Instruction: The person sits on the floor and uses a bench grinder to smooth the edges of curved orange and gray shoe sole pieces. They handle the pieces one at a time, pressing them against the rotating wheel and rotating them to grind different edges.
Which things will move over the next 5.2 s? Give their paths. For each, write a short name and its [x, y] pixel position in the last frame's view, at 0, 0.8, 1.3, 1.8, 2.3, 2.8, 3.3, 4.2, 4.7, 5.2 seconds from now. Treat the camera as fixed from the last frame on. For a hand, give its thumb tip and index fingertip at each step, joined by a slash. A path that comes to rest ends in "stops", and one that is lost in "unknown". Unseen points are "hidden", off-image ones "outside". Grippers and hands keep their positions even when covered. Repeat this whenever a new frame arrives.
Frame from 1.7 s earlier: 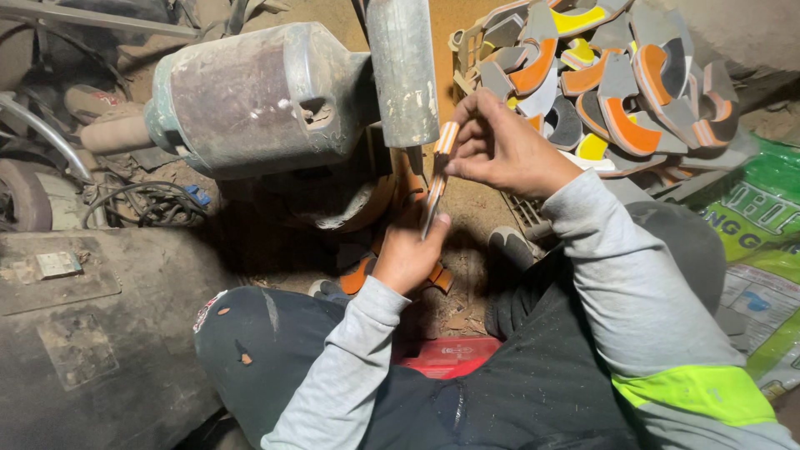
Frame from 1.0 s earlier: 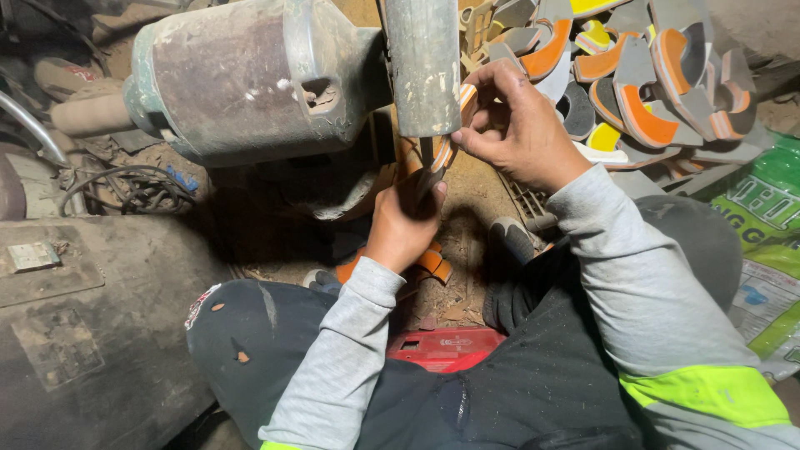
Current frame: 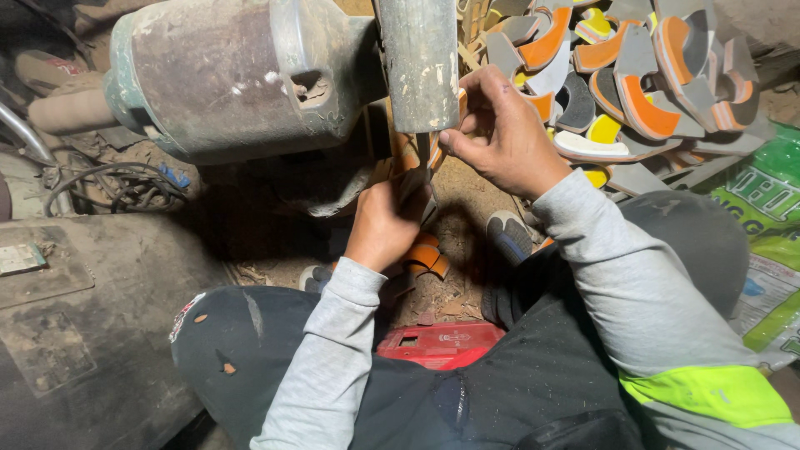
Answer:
curved orange and gray sole piece: [431, 160] [420, 173] [417, 176] [416, 179] [416, 181] [436, 174] [428, 162] [406, 186] [427, 167] [411, 186]
left hand: [424, 193]/[412, 182] [385, 202]/[392, 201] [386, 203]/[385, 212] [385, 210]/[387, 217] [382, 218]/[382, 206] [417, 196]/[412, 183] [409, 180]/[407, 171] [383, 203]/[376, 193] [392, 177]/[393, 164] [374, 189]/[375, 185]
right hand: [441, 137]/[458, 94] [436, 150]/[455, 117] [432, 160]/[451, 129] [430, 164]/[452, 136] [434, 185]/[446, 152] [460, 148]/[463, 127] [458, 128]/[461, 112] [448, 178]/[442, 164] [464, 124]/[465, 119] [445, 159]/[446, 155]

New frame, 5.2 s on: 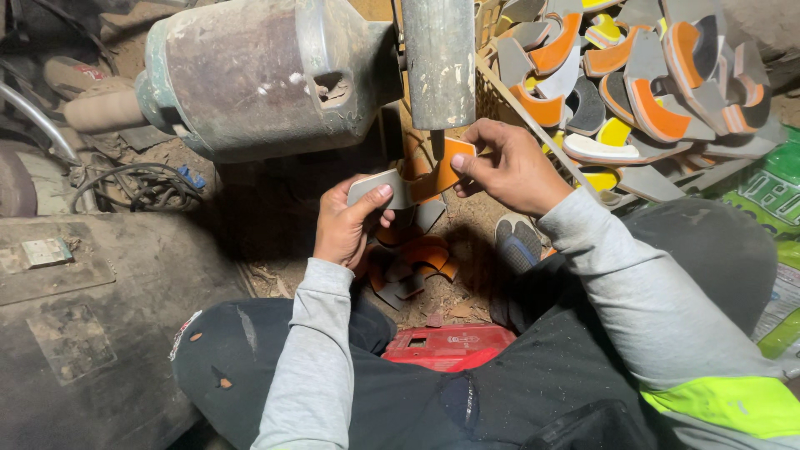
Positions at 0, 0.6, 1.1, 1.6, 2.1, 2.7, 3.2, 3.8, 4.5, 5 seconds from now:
curved orange and gray sole piece: [422, 186] [421, 178] [444, 166] [440, 168] [432, 175] [411, 192] [443, 164] [439, 172] [418, 192] [423, 185]
left hand: [386, 190]/[387, 186] [395, 196]/[391, 181] [406, 178]/[420, 168] [400, 180]/[413, 165] [390, 181]/[403, 170] [368, 195]/[371, 179] [418, 186]/[440, 176] [401, 189]/[420, 181] [379, 197]/[391, 192] [398, 195]/[399, 185]
right hand: [456, 160]/[458, 157] [469, 162]/[463, 152] [473, 111]/[484, 123] [472, 112]/[472, 121] [458, 132]/[460, 137] [455, 192]/[449, 188] [477, 107]/[489, 124] [460, 123]/[470, 135] [451, 171]/[462, 179] [465, 159]/[466, 163]

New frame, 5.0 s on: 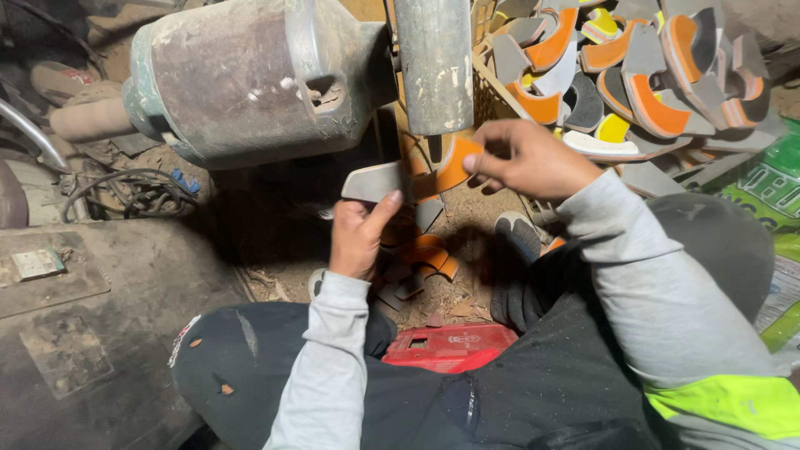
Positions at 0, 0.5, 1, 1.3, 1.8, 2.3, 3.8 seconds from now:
curved orange and gray sole piece: [420, 186] [438, 166] [436, 172] [426, 180] [408, 196] [441, 166] [415, 198]
left hand: [395, 197]/[396, 186] [418, 185]/[438, 175] [404, 189]/[420, 181] [394, 195]/[405, 187] [384, 200]/[386, 194] [416, 187]/[437, 179] [380, 199]/[383, 201]
right hand: [462, 159]/[464, 163] [474, 104]/[482, 119] [461, 117]/[471, 131] [454, 139]/[457, 144] [459, 199]/[459, 194] [479, 109]/[495, 125] [455, 185]/[476, 189]

